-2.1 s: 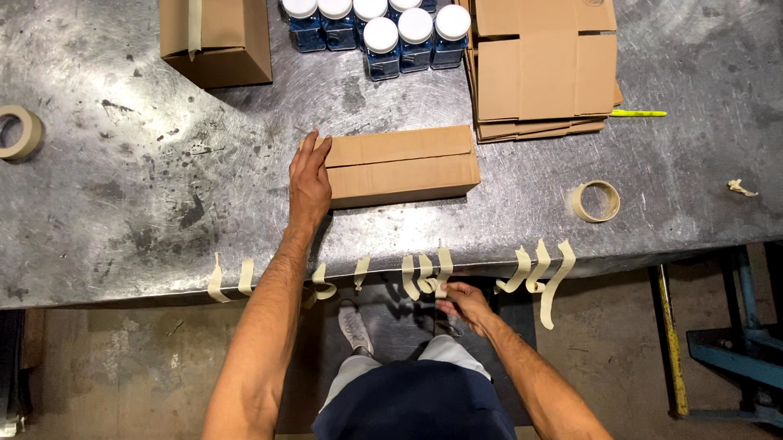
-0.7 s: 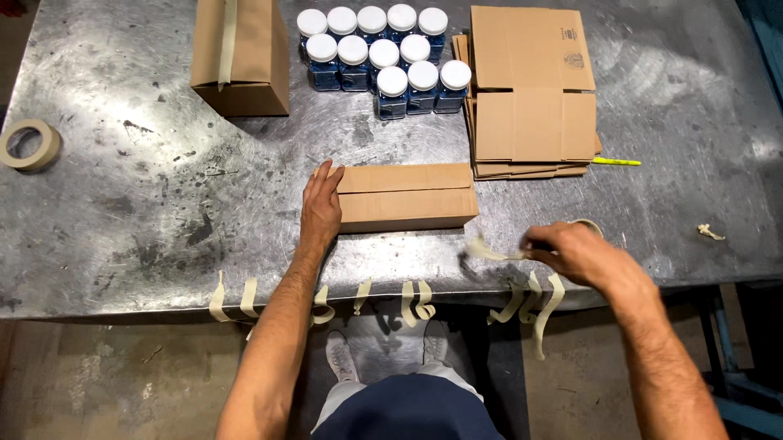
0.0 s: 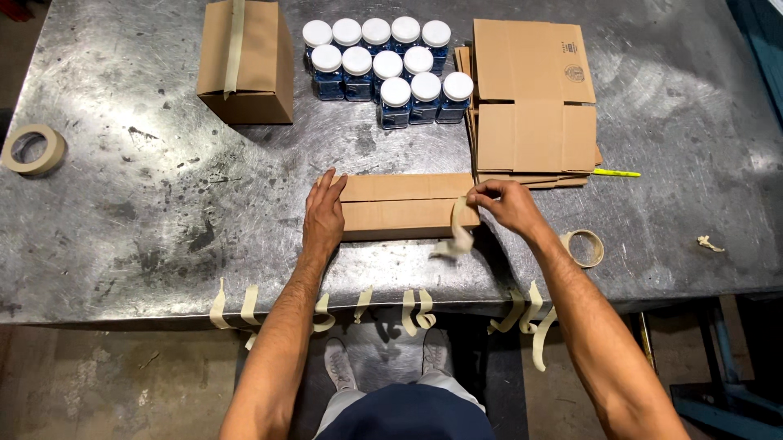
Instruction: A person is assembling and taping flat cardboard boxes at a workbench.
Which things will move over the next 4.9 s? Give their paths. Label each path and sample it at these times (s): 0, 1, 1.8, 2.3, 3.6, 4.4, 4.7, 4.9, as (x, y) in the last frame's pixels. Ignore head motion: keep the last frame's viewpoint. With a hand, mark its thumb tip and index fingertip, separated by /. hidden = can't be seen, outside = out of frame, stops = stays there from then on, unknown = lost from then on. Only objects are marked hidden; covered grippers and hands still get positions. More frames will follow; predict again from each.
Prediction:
strip of masking tape: (458, 230) (470, 216) (468, 214) (467, 213) (470, 214) (475, 223) (475, 222) (454, 234)
left hand: (336, 194)/(347, 177) (336, 195)/(347, 178) (335, 194)/(347, 176) (336, 193)/(347, 176) (324, 192)/(327, 174) (459, 267)/(454, 258) (479, 247)/(472, 251) (452, 263)/(448, 266)
right hand: (469, 200)/(467, 194) (467, 202)/(482, 180) (468, 200)/(471, 185) (469, 201)/(461, 189) (468, 195)/(467, 192) stops

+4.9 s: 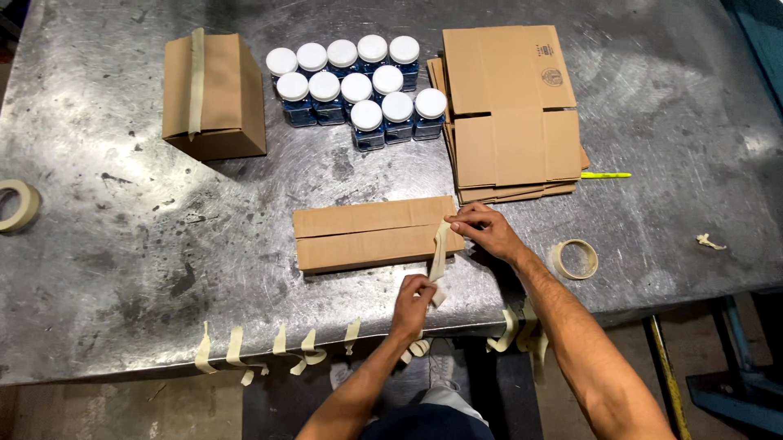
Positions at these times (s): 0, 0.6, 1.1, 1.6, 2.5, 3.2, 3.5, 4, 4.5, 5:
strip of masking tape: (438, 258) (401, 238) (395, 235) (382, 230) (373, 227) (372, 227) (366, 227) stops
left hand: (439, 287)/(436, 289) (356, 256)/(365, 245) (349, 241)/(350, 242) (328, 234)/(325, 236) (320, 229)/(315, 232) (311, 224)/(292, 223) (318, 228)/(318, 225) (354, 249)/(354, 228) (355, 251)/(358, 227) (350, 253)/(331, 228)
right hand: (451, 227)/(446, 218) (450, 227)/(444, 218) (451, 227)/(443, 219) (447, 229)/(440, 224) (446, 225)/(437, 223) (440, 236)/(433, 222) (412, 240)/(403, 223) (377, 258)/(370, 227) (375, 258)/(364, 229) (403, 257)/(417, 222)

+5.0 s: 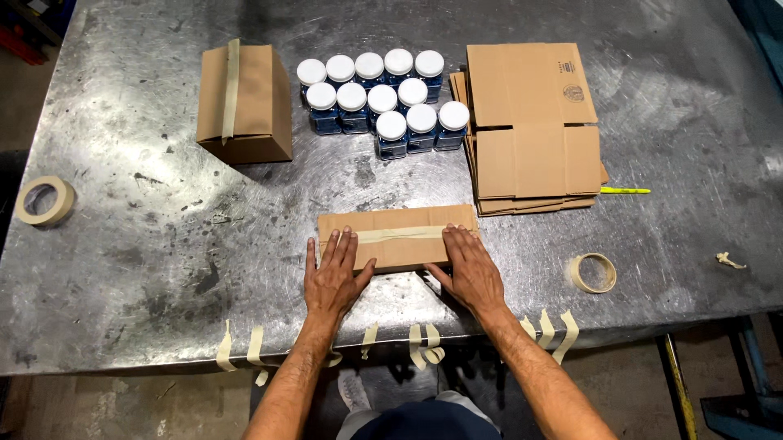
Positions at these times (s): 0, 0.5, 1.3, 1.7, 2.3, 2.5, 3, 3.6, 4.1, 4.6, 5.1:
long narrow cardboard box: (398, 238) (398, 238) (400, 236) (400, 236) (369, 253) (333, 258) (239, 242) (162, 260) (157, 263) (149, 203) (164, 134)
strip of masking tape: (399, 233) (399, 233) (402, 227) (402, 227) (374, 250) (334, 256) (220, 240) (138, 252) (134, 254) (122, 187) (134, 116)
left hand: (375, 260)/(358, 235) (377, 254)/(362, 227) (324, 220)/(317, 211) (327, 215)/(311, 219) (320, 243)/(294, 242) (282, 250)/(258, 249) (181, 232)/(168, 234) (100, 289)/(80, 302) (89, 303)/(74, 312) (113, 242)/(110, 276) (132, 168)/(138, 185)
right hand: (426, 266)/(443, 232) (431, 255)/(443, 222) (464, 217)/(474, 213) (472, 210)/(474, 213) (436, 232)/(444, 231) (397, 239)/(410, 235) (286, 230)/(316, 224) (210, 205)/(229, 193) (212, 221)/(254, 210) (181, 214)/(192, 198) (180, 192)/(201, 169)

